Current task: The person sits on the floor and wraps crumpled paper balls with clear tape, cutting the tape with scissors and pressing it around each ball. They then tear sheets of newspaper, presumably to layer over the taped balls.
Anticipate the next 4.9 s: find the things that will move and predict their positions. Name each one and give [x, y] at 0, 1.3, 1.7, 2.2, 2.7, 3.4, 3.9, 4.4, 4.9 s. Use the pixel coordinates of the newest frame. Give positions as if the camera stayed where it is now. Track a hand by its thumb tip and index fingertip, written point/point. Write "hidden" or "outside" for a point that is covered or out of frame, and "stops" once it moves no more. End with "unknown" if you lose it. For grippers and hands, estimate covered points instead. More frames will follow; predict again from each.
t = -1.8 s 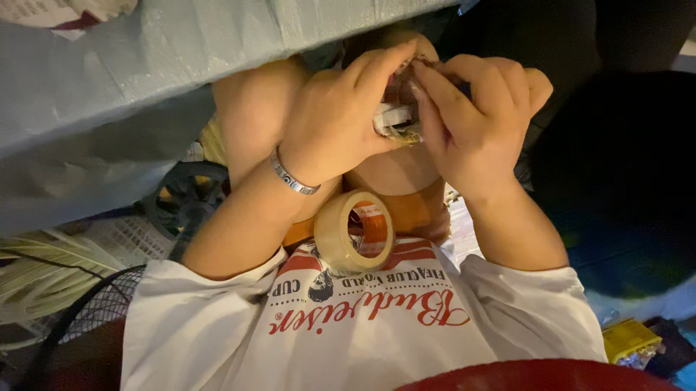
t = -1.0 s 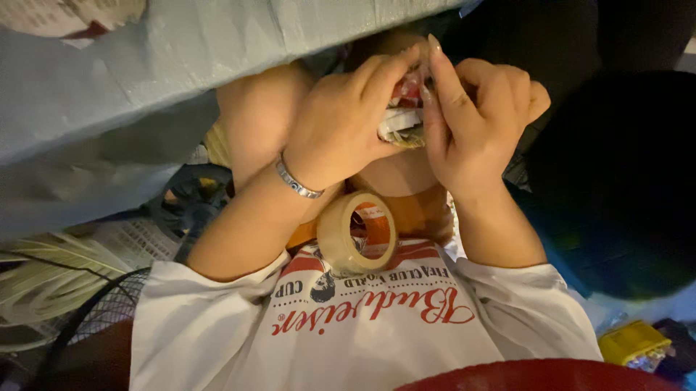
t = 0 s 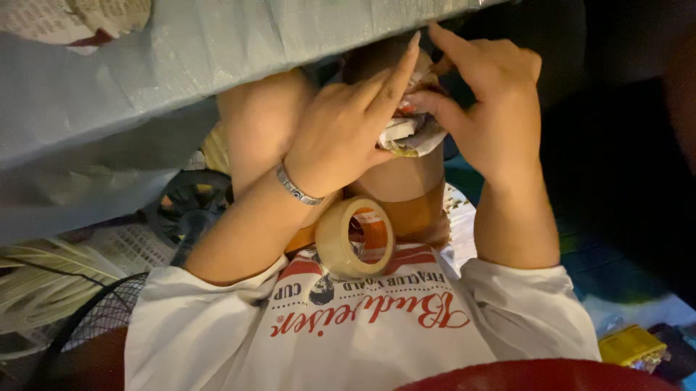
newspaper-wrapped cup: [413, 119] [420, 126] [426, 127] [432, 131] [441, 132] [436, 135] [430, 131] [410, 139] [396, 132]
left hand: [389, 157]/[411, 48] [394, 153]/[409, 46] [399, 149]/[428, 57] [404, 147]/[443, 68] [413, 121]/[460, 80] [410, 150]/[449, 80] [437, 165]/[442, 82] [421, 159]/[423, 84] [412, 156]/[416, 79]
right hand: [422, 106]/[440, 39] [433, 71]/[435, 69] [432, 72]/[451, 49] [440, 82]/[446, 70] [452, 76]/[440, 75] [443, 89]/[440, 47] [439, 87]/[445, 42] [423, 132]/[414, 113] [394, 139]/[398, 105]

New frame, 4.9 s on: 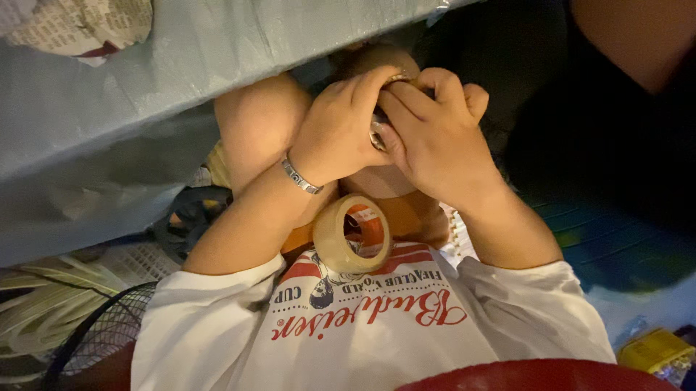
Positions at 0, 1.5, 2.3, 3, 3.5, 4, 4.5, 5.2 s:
newspaper-wrapped cup: [381, 122] [391, 97] [387, 108] [390, 110] [390, 114] [397, 95] [407, 109] outside
left hand: [399, 147]/[396, 70] [411, 134]/[389, 48] [403, 136]/[390, 50] [399, 136]/[385, 52] [403, 134]/[384, 56] [414, 126]/[406, 47] [440, 138]/[440, 71] outside
right hand: [379, 128]/[380, 94] [403, 135]/[411, 121] [402, 75]/[414, 66] [390, 77]/[414, 65] [382, 73]/[401, 51] [425, 94]/[434, 39] [419, 81]/[417, 33] [446, 84]/[456, 41]

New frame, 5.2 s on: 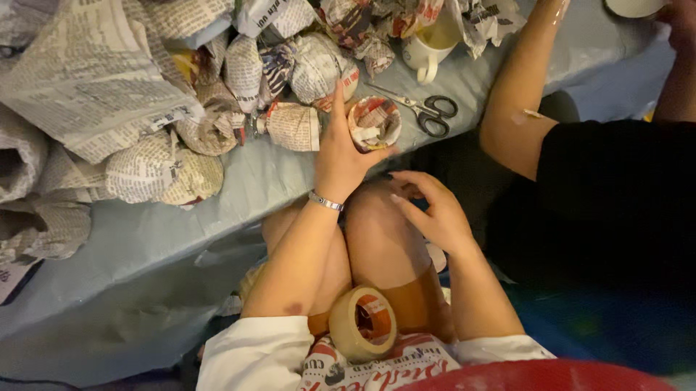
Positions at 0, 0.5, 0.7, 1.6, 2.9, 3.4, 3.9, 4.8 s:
newspaper sheet: hidden hidden hidden hidden hidden hidden outside [335, 131]
left hand: [396, 149]/[341, 80] [346, 97]/[330, 60] [285, 71]/[278, 49] [300, 80]/[293, 56] [297, 70]/[279, 41] [293, 66]/[285, 39] [298, 60]/[252, 19] [285, 100]/[255, 58]
right hand: [398, 200]/[397, 176] [402, 37]/outside outside outside unknown

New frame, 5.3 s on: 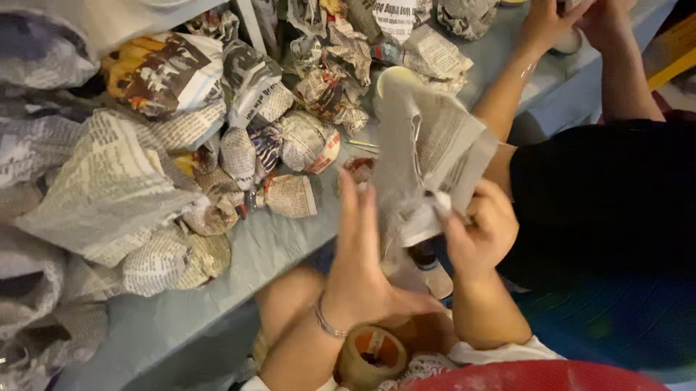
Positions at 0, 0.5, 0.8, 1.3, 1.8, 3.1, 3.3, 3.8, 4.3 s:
newspaper sheet: [426, 163] [403, 228] [392, 291] [353, 323] [331, 273] [349, 225] [395, 206] [477, 222] [433, 228]
left hand: [433, 301]/[365, 199] [268, 279]/[279, 261] [272, 296]/[291, 284] [232, 324]/[235, 307] [252, 307]/[206, 268] [324, 280]/[283, 242] [368, 290]/[382, 272] [402, 284]/[395, 275] [379, 262]/[370, 248]
right hand: [438, 207]/[454, 211] [493, 195]/[489, 190] [460, 260]/[478, 235] [421, 225]/[414, 219] [385, 191]/[402, 126] [379, 235]/[356, 208] [385, 271]/[370, 246] [425, 304]/[428, 268] [402, 245]/[400, 234]

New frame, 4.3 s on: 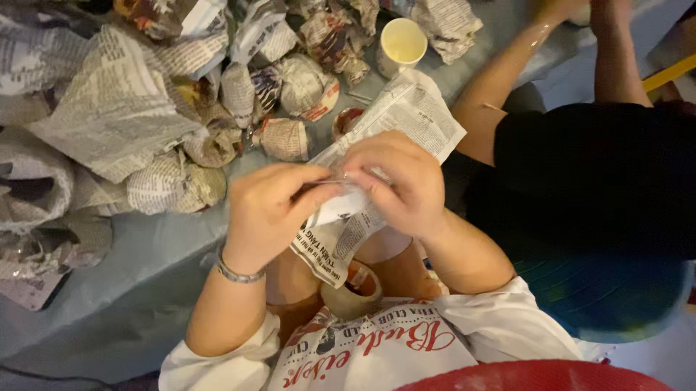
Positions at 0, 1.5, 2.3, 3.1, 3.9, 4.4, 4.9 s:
newspaper sheet: [375, 163] [345, 193] [341, 198] [349, 191] [355, 198] [353, 197] [358, 183]
left hand: [333, 185]/[327, 174] [336, 186]/[330, 161] [334, 191]/[334, 181] [324, 192]/[330, 183] [339, 200]/[337, 190] [341, 207]/[340, 196] [345, 220]/[345, 213]
right hand: [350, 173]/[349, 165] [336, 144]/[332, 135] [346, 153]/[332, 145] [336, 150]/[314, 146] [349, 155]/[325, 153] [349, 155]/[323, 153] [356, 103]/[334, 104]

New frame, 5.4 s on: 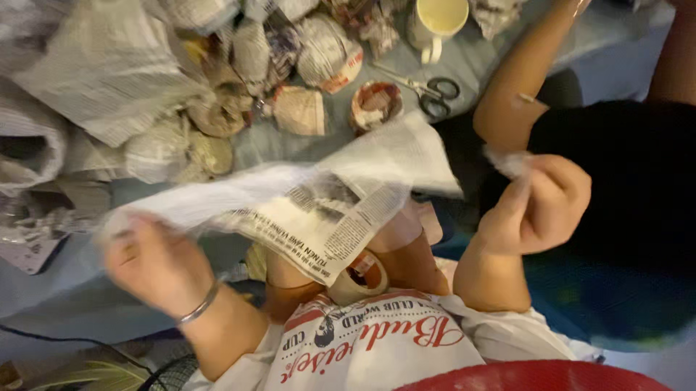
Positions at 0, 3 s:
newspaper sheet: [315, 201] [286, 193]
left hand: [143, 214]/[149, 227] [161, 225]/[173, 206]
right hand: [512, 171]/[514, 160] outside

